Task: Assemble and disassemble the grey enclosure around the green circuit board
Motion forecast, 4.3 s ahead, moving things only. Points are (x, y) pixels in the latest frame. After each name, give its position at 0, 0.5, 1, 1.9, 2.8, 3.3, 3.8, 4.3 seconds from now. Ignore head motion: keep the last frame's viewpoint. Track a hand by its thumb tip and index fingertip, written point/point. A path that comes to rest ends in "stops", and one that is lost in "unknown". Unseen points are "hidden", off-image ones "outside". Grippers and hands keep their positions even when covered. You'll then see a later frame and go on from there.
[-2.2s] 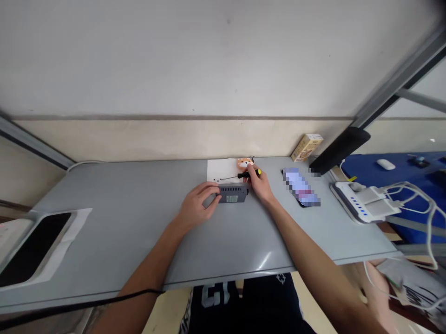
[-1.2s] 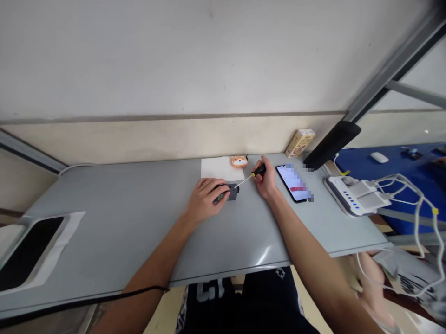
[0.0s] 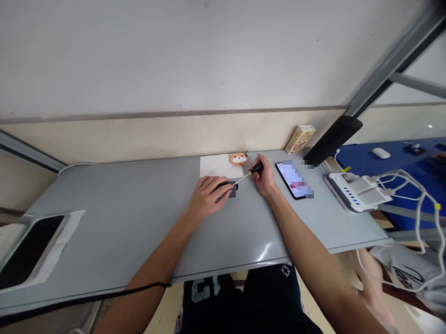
black and yellow screwdriver: (252, 171) (243, 167) (231, 173) (249, 167) (247, 170) (243, 172) (245, 171) (231, 170)
left hand: (227, 191)/(233, 189) (229, 191)/(235, 191) (229, 199)/(241, 195) (222, 195)/(221, 187) (215, 184)/(216, 194) (209, 184)/(216, 186) (209, 188)/(218, 188) (228, 207)/(234, 209)
right hand: (258, 154)/(256, 166) (252, 154)/(245, 164) (236, 163)/(233, 171) (260, 152)/(254, 164) (258, 149)/(251, 165) (253, 152)/(244, 168) (256, 151)/(247, 167) (238, 161)/(232, 169)

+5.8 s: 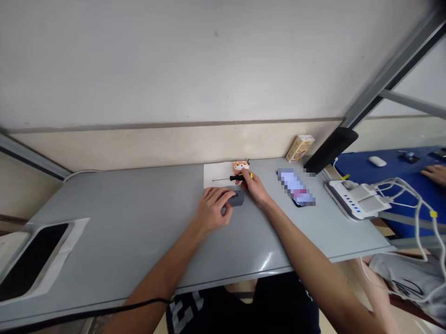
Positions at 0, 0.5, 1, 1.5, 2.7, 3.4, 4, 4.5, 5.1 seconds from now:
black and yellow screwdriver: (235, 177) (255, 175) (257, 176) (260, 173) (260, 168) (258, 169) (275, 185) (254, 200) (237, 208)
left hand: (226, 203)/(236, 196) (221, 199)/(230, 193) (226, 198)/(232, 191) (226, 198)/(234, 190) (225, 197)/(234, 190) (220, 200)/(232, 190) (217, 190)/(217, 187) (215, 190)/(220, 190) (211, 190)/(218, 190)
right hand: (244, 167)/(235, 175) (265, 160)/(258, 171) (266, 161)/(260, 172) (270, 161)/(264, 170) (269, 161)/(262, 167) (269, 160)/(261, 167) (283, 170)/(273, 182) (253, 186)/(253, 202) (237, 196)/(235, 208)

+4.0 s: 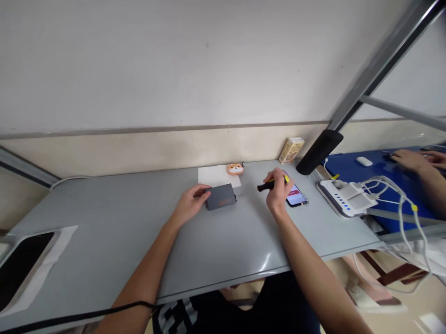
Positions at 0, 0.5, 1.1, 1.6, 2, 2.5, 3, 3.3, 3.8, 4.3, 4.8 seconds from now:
black and yellow screwdriver: (268, 186) (248, 201) (230, 209) (234, 206) (231, 207) (229, 208) (230, 208) (229, 209) (236, 204) (236, 203) (242, 194)
left hand: (211, 193)/(212, 190) (210, 193)/(214, 193) (205, 192)/(212, 193) (215, 201)/(218, 201) (209, 193)/(211, 196) (210, 195)/(212, 197) (202, 214)/(205, 210) (207, 219)/(208, 215) (212, 219)/(215, 217) (214, 221)/(215, 217) (209, 206)/(209, 206)
right hand: (274, 170)/(266, 183) (246, 187)/(246, 203) (230, 197)/(228, 209) (238, 190)/(233, 204) (234, 193)/(230, 206) (231, 195)/(229, 208) (232, 195)/(229, 209) (231, 197)/(228, 210) (240, 187)/(236, 203) (241, 184)/(236, 200) (251, 177)/(243, 191)

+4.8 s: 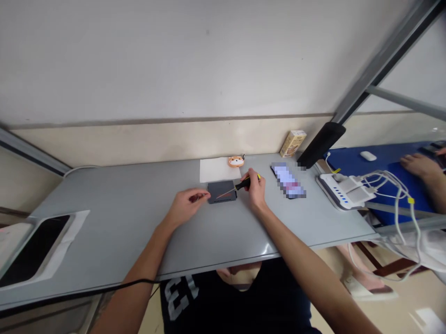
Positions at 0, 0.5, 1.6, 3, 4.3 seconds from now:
black and yellow screwdriver: (241, 185) (246, 179) (236, 183) (244, 190) (253, 181)
grey enclosure cover: (222, 191) (222, 191) (211, 201) (213, 203) (221, 204)
left hand: (209, 196)/(209, 196) (211, 172)/(211, 172) (209, 189)/(211, 184) (214, 200)/(217, 190) (221, 196)/(219, 191)
right hand: (250, 168)/(242, 182) (255, 166)/(247, 177) (241, 172)/(237, 184) (248, 175)/(245, 188) (262, 169)/(255, 180)

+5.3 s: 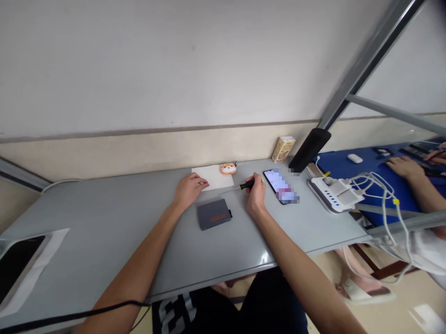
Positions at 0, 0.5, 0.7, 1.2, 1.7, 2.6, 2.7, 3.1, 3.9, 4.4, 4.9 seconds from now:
black and yellow screwdriver: (246, 185) (249, 183) (248, 189) (243, 200) (232, 202) (245, 192) (238, 197) (252, 189) (234, 199) (234, 200) (238, 193)
grey enclosure cover: (213, 213) (213, 213) (215, 213) (217, 207) (226, 205) (236, 204) (233, 204) (245, 200) (239, 204) stops
grey enclosure base plate: hidden hidden hidden hidden (207, 208) (216, 209) (215, 208) (218, 204) (213, 208) stops
green circuit board: hidden hidden hidden hidden (210, 205) (217, 209) (217, 209) (221, 203) (220, 230) stops
left hand: (209, 182)/(208, 183) (201, 199)/(203, 190) (207, 228)/(211, 198) (212, 220)/(213, 195) (208, 220)/(209, 195) (225, 216)/(226, 193) (225, 216)/(227, 193) (225, 212)/(229, 188) (206, 217)/(210, 204) (198, 210)/(203, 209) (216, 209)/(216, 208)
right hand: (256, 173)/(249, 182) (260, 173)/(252, 181) (256, 176)/(251, 187) (246, 187)/(245, 204) (234, 190)/(232, 203) (252, 178)/(247, 191) (245, 181)/(242, 194) (260, 175)/(255, 187) (236, 183)/(234, 198) (236, 184)/(234, 199) (247, 177)/(240, 190)

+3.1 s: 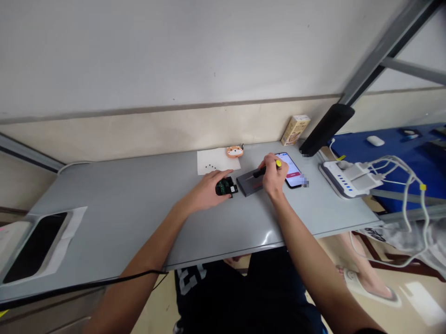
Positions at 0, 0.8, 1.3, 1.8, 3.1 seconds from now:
black and yellow screwdriver: (259, 173) (240, 182) (239, 183) (244, 176) (248, 167)
grey enclosure cover: (251, 183) (245, 188) (245, 188) (245, 188) (239, 181)
grey enclosure base plate: (224, 187) (218, 191) (217, 190) (219, 190) (213, 189)
green circuit board: (226, 186) (226, 211) stops
left hand: (230, 195)/(234, 172) (212, 199)/(216, 187) (204, 193)/(208, 192) (222, 192)/(222, 191) (203, 185)/(206, 184)
right hand: (268, 157)/(262, 170) (242, 166)/(240, 181) (242, 166)/(240, 182) (254, 159)/(246, 173) (260, 156)/(249, 164)

